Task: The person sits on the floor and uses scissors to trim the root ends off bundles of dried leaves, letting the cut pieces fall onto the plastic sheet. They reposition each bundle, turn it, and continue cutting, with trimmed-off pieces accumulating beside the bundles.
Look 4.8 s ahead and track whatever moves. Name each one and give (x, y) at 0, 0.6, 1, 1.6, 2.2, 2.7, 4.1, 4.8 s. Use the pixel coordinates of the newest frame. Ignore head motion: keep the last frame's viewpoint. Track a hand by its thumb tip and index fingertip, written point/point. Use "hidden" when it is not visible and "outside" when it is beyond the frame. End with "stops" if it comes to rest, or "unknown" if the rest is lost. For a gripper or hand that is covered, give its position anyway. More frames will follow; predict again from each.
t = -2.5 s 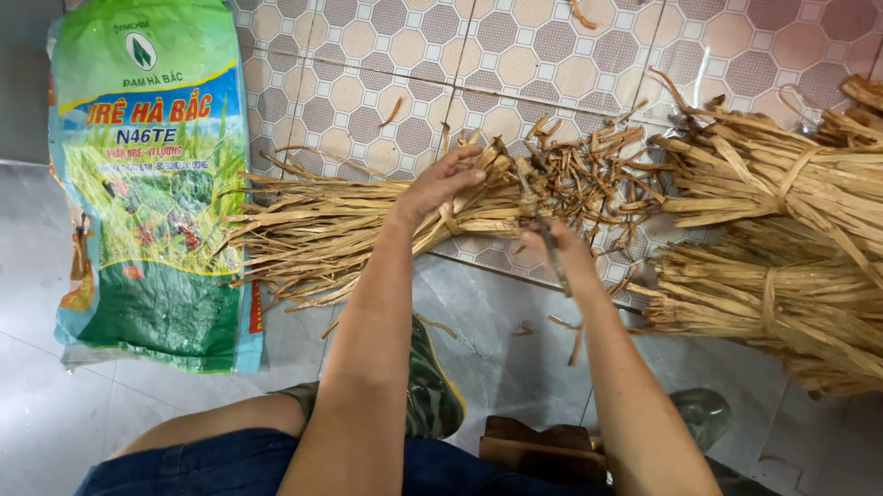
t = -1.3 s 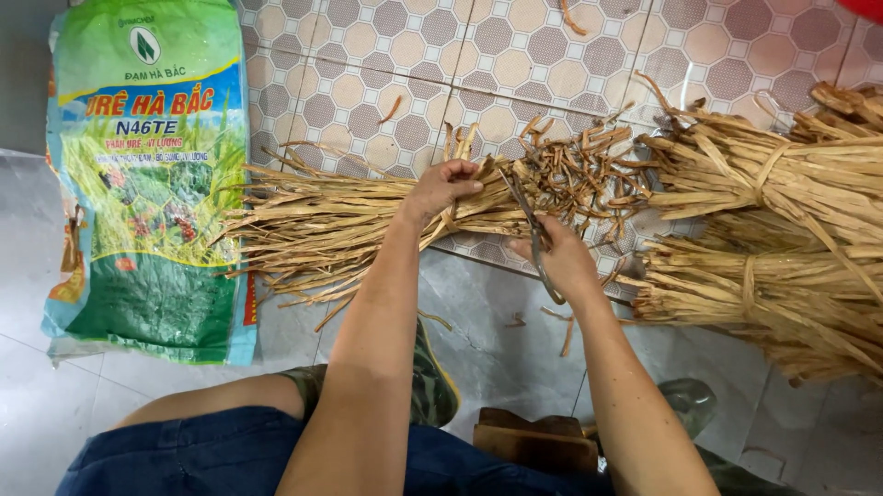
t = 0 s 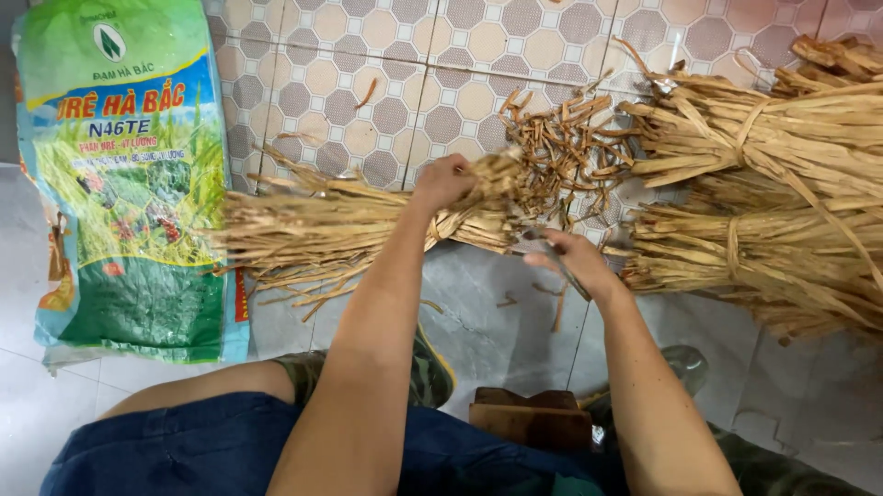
metal scissors: (555, 258) (582, 246) (516, 218) (518, 218) (561, 203) (530, 239) (566, 206) (520, 222)
tied bundle of dried leaves: (362, 227) (371, 231) (369, 231) (371, 234) (366, 241) (367, 249) (373, 246) (377, 248)
left hand: (476, 190)/(469, 177) (468, 174)/(466, 178) (468, 174)/(466, 177) (473, 176)/(474, 181) (487, 205)/(466, 200) (482, 214)/(460, 194) (447, 177)/(410, 172) (450, 181)/(432, 168)
right hand: (524, 262)/(533, 238) (556, 261)/(554, 233) (497, 247)/(520, 209) (495, 239)/(517, 218) (537, 214)/(546, 195) (513, 255)/(521, 237) (541, 211)/(556, 196) (499, 247)/(522, 214)

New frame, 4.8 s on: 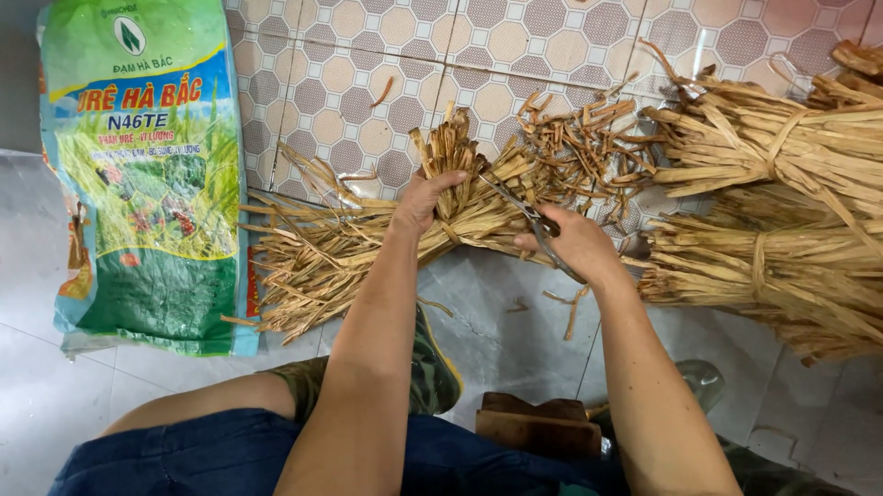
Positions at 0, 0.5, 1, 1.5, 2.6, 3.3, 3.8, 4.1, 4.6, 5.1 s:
metal scissors: (533, 220) (531, 217) (530, 216) (530, 217) (596, 226) (601, 211) stops
tied bundle of dried leaves: (386, 241) (386, 241) (386, 242) (388, 242) (378, 245) outside outside outside outside (571, 20)
left hand: (463, 176)/(444, 163) (468, 177)/(457, 160) (476, 182)/(463, 166) (474, 178)/(462, 172) (453, 251)/(441, 203) outside (589, 77)/outside (547, 4)/outside (584, 150)/(650, 3) (252, 272)/(184, 266)
right hand: (511, 245)/(535, 213) (509, 241)/(524, 213) (505, 234)/(528, 208) (506, 236)/(524, 214) (580, 235)/(618, 210) (507, 94)/outside (616, 30)/(596, 8) (635, 8)/outside outside outside

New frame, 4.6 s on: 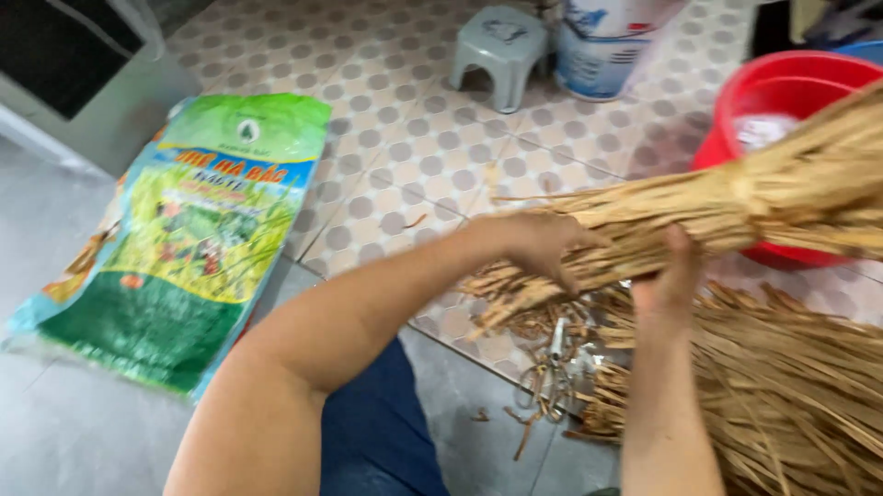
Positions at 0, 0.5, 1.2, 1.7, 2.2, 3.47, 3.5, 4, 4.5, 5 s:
tied bundle of dried leaves: (669, 223) (583, 239) (589, 244) (602, 247) (604, 249) (553, 230) (548, 228) (411, 153) (268, 197) (284, 223)
green printed sack with white inside: (200, 241) (200, 241) (230, 254) (222, 235) (189, 202) (260, 266) (258, 267) (290, 275) stops
left hand: (571, 295)/(609, 243) (237, 319)/(177, 290) (205, 384)/(162, 405) (86, 310)/(75, 299) (311, 251)/(341, 225) (404, 220)/(393, 199) (400, 211)/(383, 194) (369, 202)/(409, 201) (204, 192)/(209, 205) (318, 291)/(290, 276)
right hand: (670, 225)/(679, 205) (638, 230)/(629, 205) (611, 243)/(622, 225) (648, 245)/(653, 222) (680, 259)/(678, 227) (603, 251)/(622, 224) (607, 253)/(625, 225) (425, 186)/(428, 147) (405, 334)/(407, 325) (415, 329)/(416, 321)

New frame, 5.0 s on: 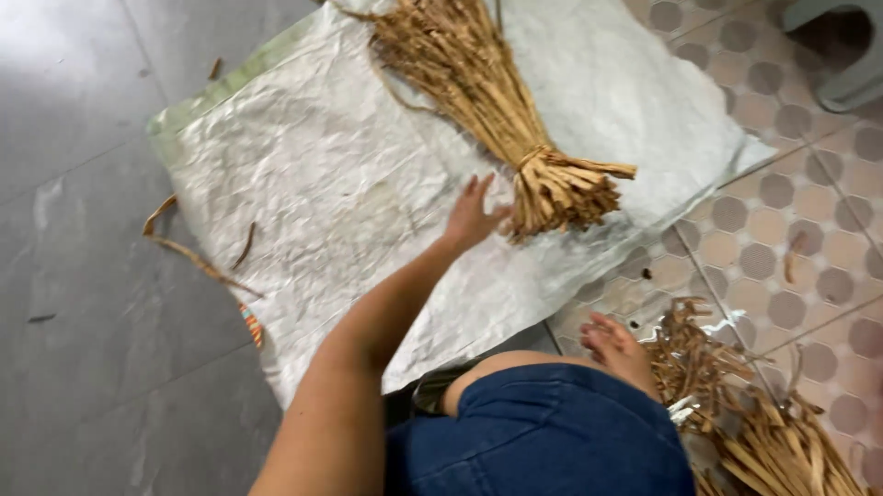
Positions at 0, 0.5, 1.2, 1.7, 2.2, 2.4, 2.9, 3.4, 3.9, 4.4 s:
tied bundle of dried leaves: (786, 462) (786, 462) (786, 462) (786, 462) (786, 462) outside outside outside outside outside
single long dried leaf strand: (179, 251) (201, 208) (468, 55) outside (763, 427) (763, 427) (763, 427) (763, 427) hidden hidden
left hand: (511, 211)/(489, 173) (280, 252)/(269, 254) (496, 98)/(505, 62) outside unknown
right hand: (594, 332)/(594, 317) (659, 358)/(655, 346) (715, 371)/(736, 351) (711, 370)/(691, 357) (774, 476)/(775, 468) outside outside outside outside (616, 471)/(644, 473)

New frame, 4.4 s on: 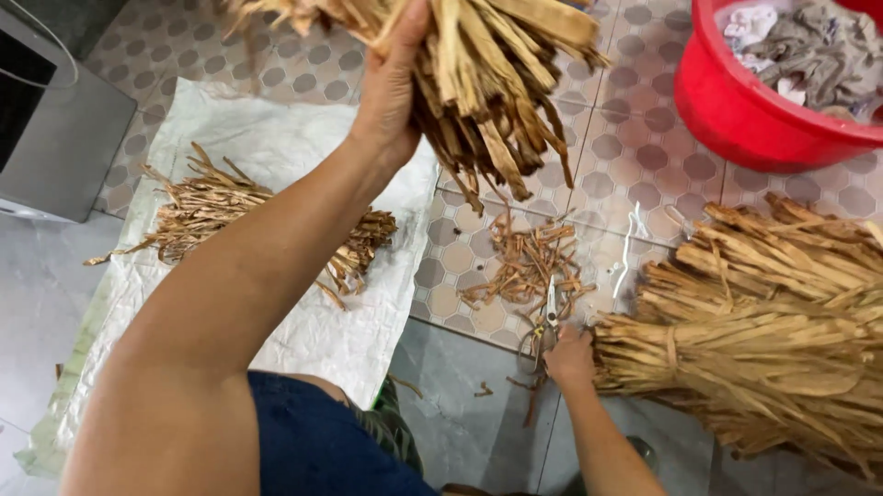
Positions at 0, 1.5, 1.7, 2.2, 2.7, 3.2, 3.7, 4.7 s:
metal scissors: (549, 322) (536, 295) (537, 297) (506, 277) (500, 265) (494, 268) (495, 271) (496, 263)
tied bundle of dried leaves: (476, 48) (354, 273) (363, 275) (351, 277) (357, 269) (352, 277) (361, 271) (364, 268)
left hand: (420, 24)/(432, 20) (443, 259)/(435, 233) (479, 268)/(479, 252) (465, 259)/(464, 253) (478, 269)/(476, 264) (470, 258)/(470, 246) (479, 263)/(481, 256) (473, 273)/(465, 266)
right hand: (546, 352)/(563, 333) (535, 336)/(556, 332) (533, 338)/(560, 337) (516, 314)/(524, 304) (507, 307)/(504, 304) (499, 307)/(502, 303) (492, 314)/(505, 298) (490, 291)/(491, 294)

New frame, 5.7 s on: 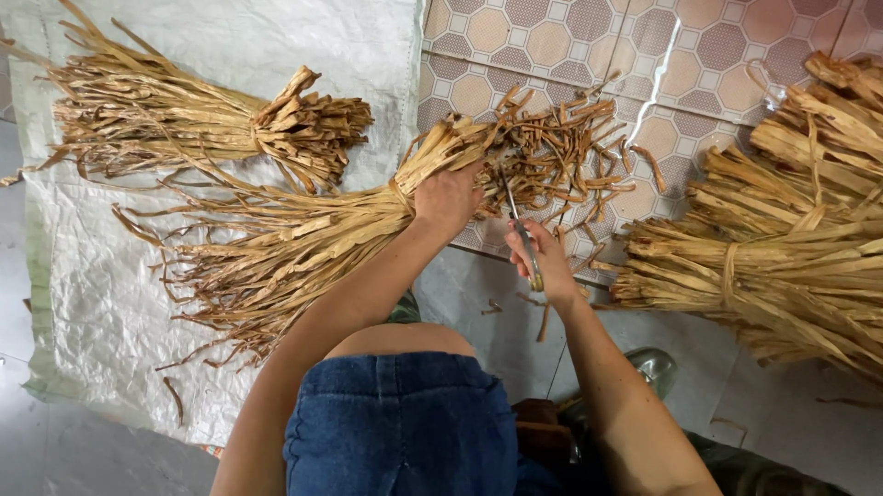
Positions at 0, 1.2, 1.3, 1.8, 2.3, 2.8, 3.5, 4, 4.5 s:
metal scissors: (519, 227) (548, 229) (539, 219) (510, 259) (555, 250) (533, 229) (489, 237) (504, 250) (504, 268)
tied bundle of dried leaves: (328, 231) (329, 232) (332, 234) (330, 238) (336, 238) (339, 238) (336, 242) (336, 250) (336, 242)
left hand: (480, 194)/(477, 165) (481, 215)/(485, 186) (483, 227)/(486, 192) (452, 162)/(433, 140) (461, 194)/(436, 172) (455, 192)/(440, 182) (441, 190)/(441, 185) (447, 226)/(455, 215) (447, 199)/(440, 195)
right hand: (507, 236)/(509, 227) (523, 229)/(525, 223) (524, 225)/(532, 210) (493, 270)/(519, 243) (541, 260)/(537, 249) (519, 237)/(516, 237) (469, 254)/(492, 222) (488, 268)/(507, 243) (493, 293)/(508, 264)

